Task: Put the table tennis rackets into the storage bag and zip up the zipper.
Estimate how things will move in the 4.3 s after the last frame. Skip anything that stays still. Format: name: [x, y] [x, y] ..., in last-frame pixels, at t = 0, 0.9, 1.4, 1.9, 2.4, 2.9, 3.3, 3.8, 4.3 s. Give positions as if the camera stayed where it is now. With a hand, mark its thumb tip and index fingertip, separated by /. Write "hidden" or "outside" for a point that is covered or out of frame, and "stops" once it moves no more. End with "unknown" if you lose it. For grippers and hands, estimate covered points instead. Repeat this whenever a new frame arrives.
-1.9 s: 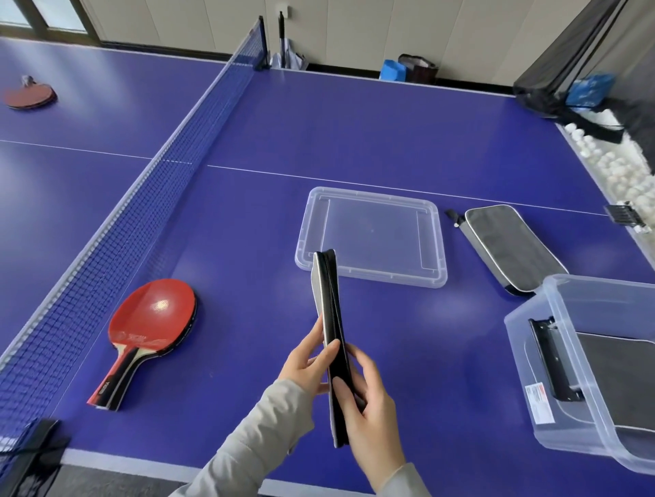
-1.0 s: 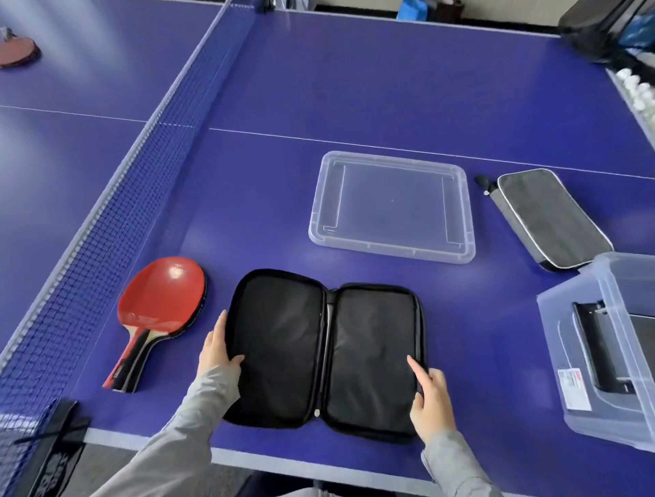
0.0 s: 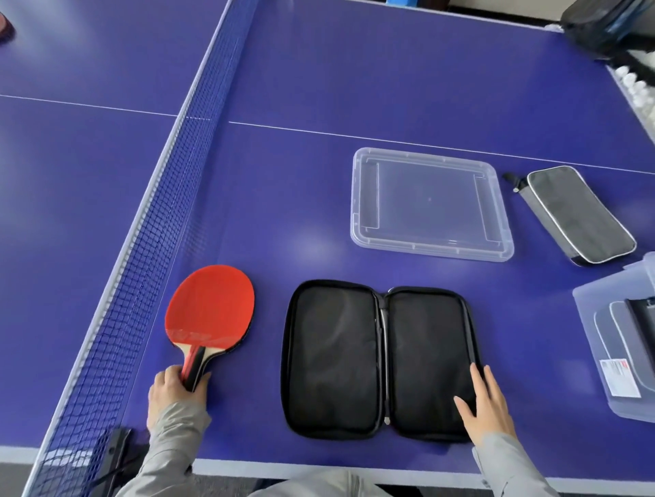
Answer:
stacked pair of red rackets: [208, 316] [353, 320] [428, 344] stops
left hand: [208, 377]/[188, 383] [354, 385]/[342, 396] [441, 410]/[428, 411] [454, 409]/[425, 396] [453, 425]/[428, 387] [428, 401]/[392, 372] [423, 349]/[390, 321] [435, 359]/[397, 325] [310, 386]/[266, 380]
right hand: [457, 396]/[474, 363] [465, 409]/[473, 368] [467, 419]/[474, 375] [468, 417]/[478, 372] [467, 421]/[480, 374] [468, 419]/[481, 373] [464, 353]/[475, 329] [461, 356]/[475, 325] [472, 399]/[486, 363]

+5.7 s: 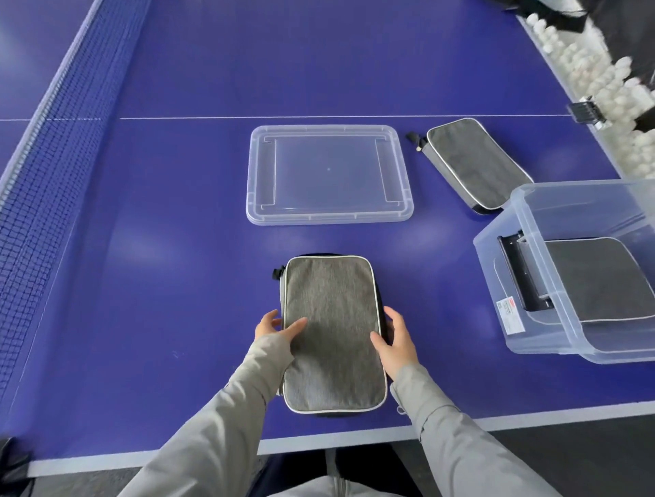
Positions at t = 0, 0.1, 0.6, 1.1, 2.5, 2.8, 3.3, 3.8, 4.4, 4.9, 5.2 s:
grey zippered racket bag: [331, 333] [333, 333] [340, 335] [338, 306] [302, 279] [299, 298] [294, 310] stops
left hand: [305, 319]/[277, 311] [310, 318]/[285, 315] [330, 324]/[300, 310] [317, 300]/[280, 296] [288, 284]/[248, 293] [283, 300]/[247, 302] [316, 333]/[275, 297] [356, 341]/[332, 301] [358, 341]/[332, 301] [356, 360]/[337, 310] [352, 365]/[339, 312]
right hand: [372, 334]/[383, 309] [375, 332]/[382, 308] [385, 328]/[386, 307] [384, 363]/[396, 351] [386, 329]/[396, 345] [368, 356]/[379, 367] [351, 379]/[360, 389] [354, 376]/[361, 392] [358, 369]/[365, 378] [373, 349]/[375, 375] [386, 330]/[392, 337]

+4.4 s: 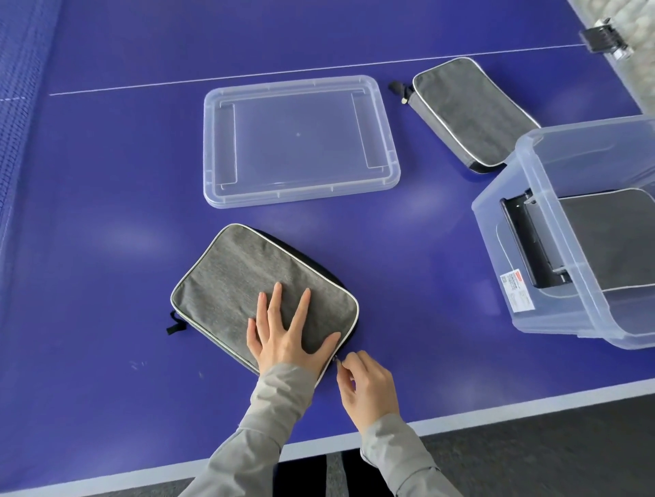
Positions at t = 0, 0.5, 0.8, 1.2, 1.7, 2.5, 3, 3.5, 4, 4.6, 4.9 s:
grey zippered racket bag: [265, 300] [270, 301] [271, 300] [271, 301] [268, 305] [269, 313] [250, 292] [232, 246] [199, 255] [186, 282] [168, 251]
left hand: [340, 336]/[307, 292] [339, 358]/[315, 302] [336, 363]/[317, 303] [338, 366]/[318, 305] [327, 341]/[293, 296] [223, 299]/[208, 314] [221, 299]/[198, 278] [196, 277]/[170, 252] [208, 275]/[162, 234] [189, 262]/[146, 256] [91, 242]/[105, 247]
right hand: [343, 365]/[351, 376] [357, 344]/[361, 373] [373, 318]/[380, 327] [360, 282]/[361, 285] [330, 262]/[328, 265] [330, 273]/[328, 277] [332, 260]/[332, 260] [337, 184]/[335, 186] [258, 177]/[259, 193] [211, 201]/[209, 182] [268, 268]/[309, 241]

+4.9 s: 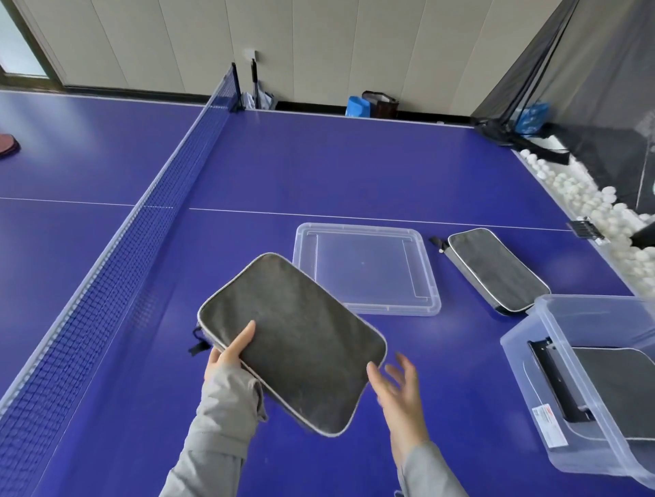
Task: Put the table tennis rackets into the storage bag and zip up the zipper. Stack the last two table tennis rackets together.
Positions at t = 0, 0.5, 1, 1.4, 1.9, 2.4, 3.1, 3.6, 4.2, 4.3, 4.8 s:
grey zippered racket bag: [294, 341] [301, 348] [353, 369] [434, 404] outside outside [643, 382] [634, 388] [643, 386] stops
left hand: [254, 327]/[250, 331] [255, 353]/[266, 354] [278, 339]/[275, 321] [353, 394]/[341, 347] [601, 481]/[573, 415] outside [633, 399]/[563, 355] [630, 405]/[553, 367] [625, 387]/[557, 374] [641, 382]/[570, 361] outside/[623, 397]
right hand: [367, 366]/[391, 351] [359, 352]/[381, 340] [424, 358]/[429, 340] [520, 391]/[529, 374] outside outside outside outside outside outside outside

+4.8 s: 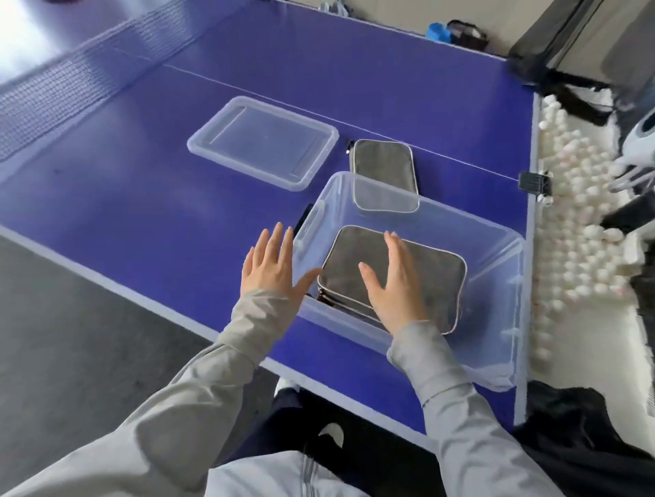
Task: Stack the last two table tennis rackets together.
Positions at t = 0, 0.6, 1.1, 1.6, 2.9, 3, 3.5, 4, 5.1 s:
left hand: [318, 265]/[285, 223] [129, 400]/[93, 382] outside outside outside outside outside outside outside
right hand: [362, 263]/[386, 231] [157, 392]/[156, 353] [50, 472]/[55, 440] outside outside outside outside outside outside

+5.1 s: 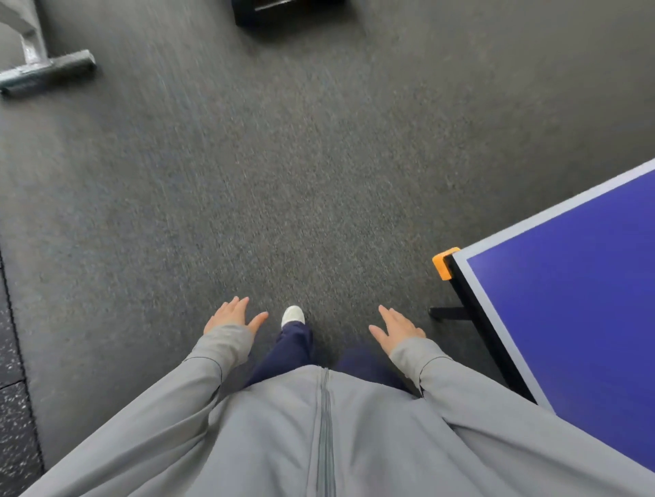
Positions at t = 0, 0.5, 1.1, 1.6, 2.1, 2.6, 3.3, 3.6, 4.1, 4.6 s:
left hand: [263, 310]/[244, 294] [294, 202]/[281, 190] [412, 107]/[407, 97] [468, 44]/[464, 39] [598, 47]/[600, 41] outside outside outside outside outside
right hand: [372, 324]/[381, 305] [375, 226]/[388, 220] [453, 156]/[465, 163] [506, 87]/[519, 95] [621, 96]/[629, 113] outside outside outside outside outside

